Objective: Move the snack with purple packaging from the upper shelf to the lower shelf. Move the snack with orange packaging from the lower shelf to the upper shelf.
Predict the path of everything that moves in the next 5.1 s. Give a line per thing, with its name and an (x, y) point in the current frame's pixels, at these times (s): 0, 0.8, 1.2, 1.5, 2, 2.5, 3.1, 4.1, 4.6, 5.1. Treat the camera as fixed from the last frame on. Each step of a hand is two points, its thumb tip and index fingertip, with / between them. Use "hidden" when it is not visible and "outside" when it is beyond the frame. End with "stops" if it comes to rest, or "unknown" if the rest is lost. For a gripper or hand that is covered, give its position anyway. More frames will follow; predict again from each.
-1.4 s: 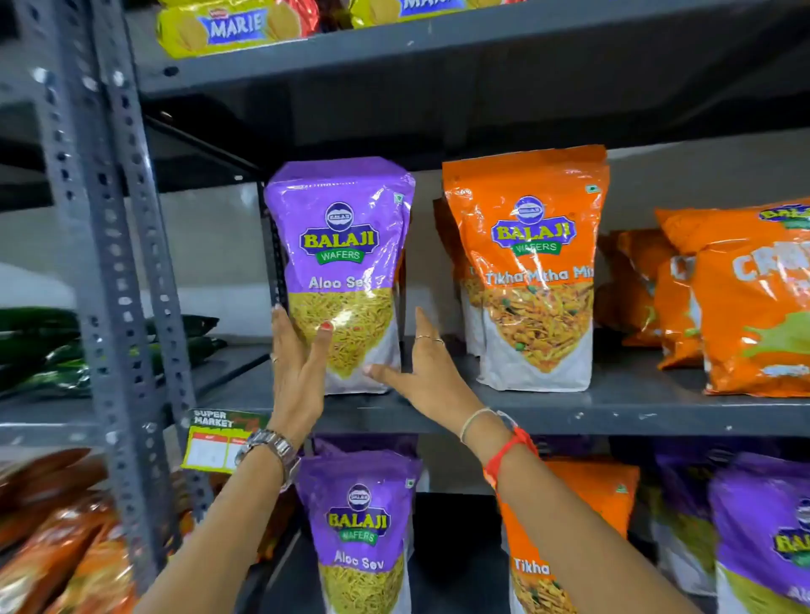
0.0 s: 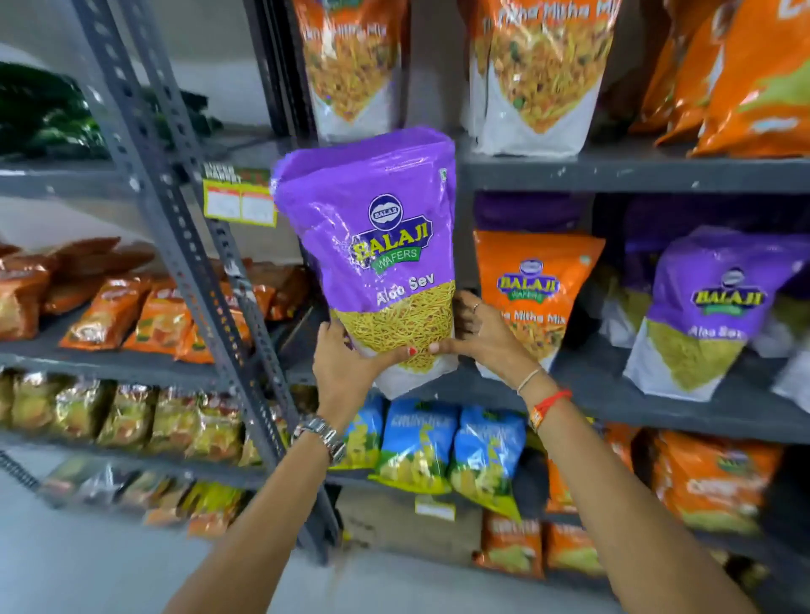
purple Balaji Aloo Sev pouch: (383, 263) (416, 307) (424, 292) (438, 294) (425, 293) stops
orange Balaji Tikha Mitha Mix pouch: (534, 304) (534, 304) (534, 304) (534, 304) (527, 303) (527, 304) (528, 320) (360, 17) (331, 35) (344, 130)
left hand: (415, 348)/(368, 326) (445, 362)/(398, 360) (454, 356)/(398, 339) (460, 349)/(421, 331) (431, 344)/(396, 329) (496, 358)/(472, 329) (511, 366)/(490, 345) (344, 94)/(330, 84) (318, 86)/(308, 86) (307, 84)/(265, 71)
right hand: (435, 352)/(437, 301) (451, 364)/(458, 336) (510, 360)/(520, 346) (520, 363)/(567, 345) (514, 359)/(554, 346) (513, 361)/(553, 343) (525, 382)/(551, 365) (376, 112)/(411, 82) (338, 101)/(367, 91) (359, 105)/(400, 77)

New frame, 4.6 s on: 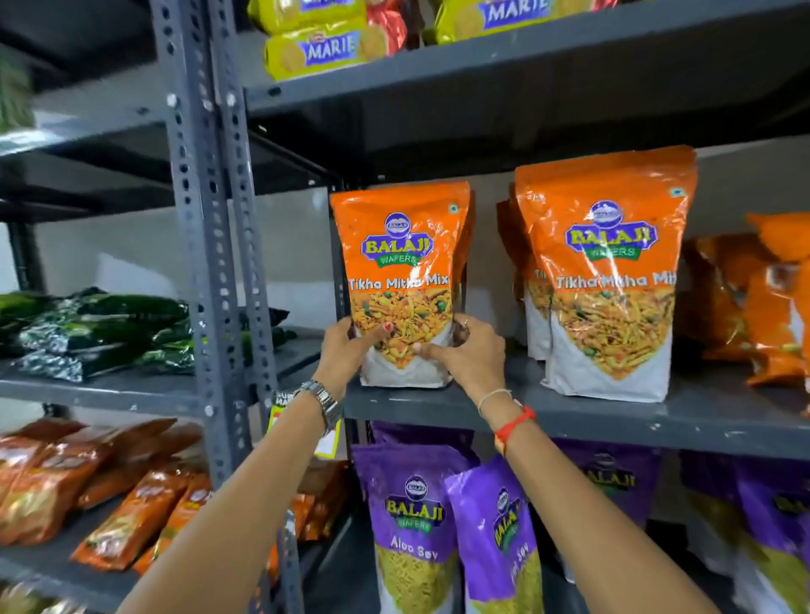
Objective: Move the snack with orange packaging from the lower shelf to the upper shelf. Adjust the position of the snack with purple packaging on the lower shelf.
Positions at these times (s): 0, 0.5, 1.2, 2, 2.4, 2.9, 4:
purple Balaji Aloo Sev pouch: (497, 544) (497, 544) (496, 545) (599, 538) (632, 555) (641, 557) (641, 557)
orange Balaji Tikha Mitha Mix pouch: (402, 285) (407, 354) stops
left hand: (390, 330)/(380, 327) (383, 335)/(346, 320) outside/(465, 591) (552, 580)/(562, 579) (583, 595)/(590, 590) (566, 591)/(554, 567) (371, 313)/(367, 317)
right hand: (409, 346)/(433, 332) (431, 358)/(467, 328) (534, 578)/(546, 562) (614, 602)/(627, 597) outside (668, 607)/(695, 591) (432, 364)/(449, 336)

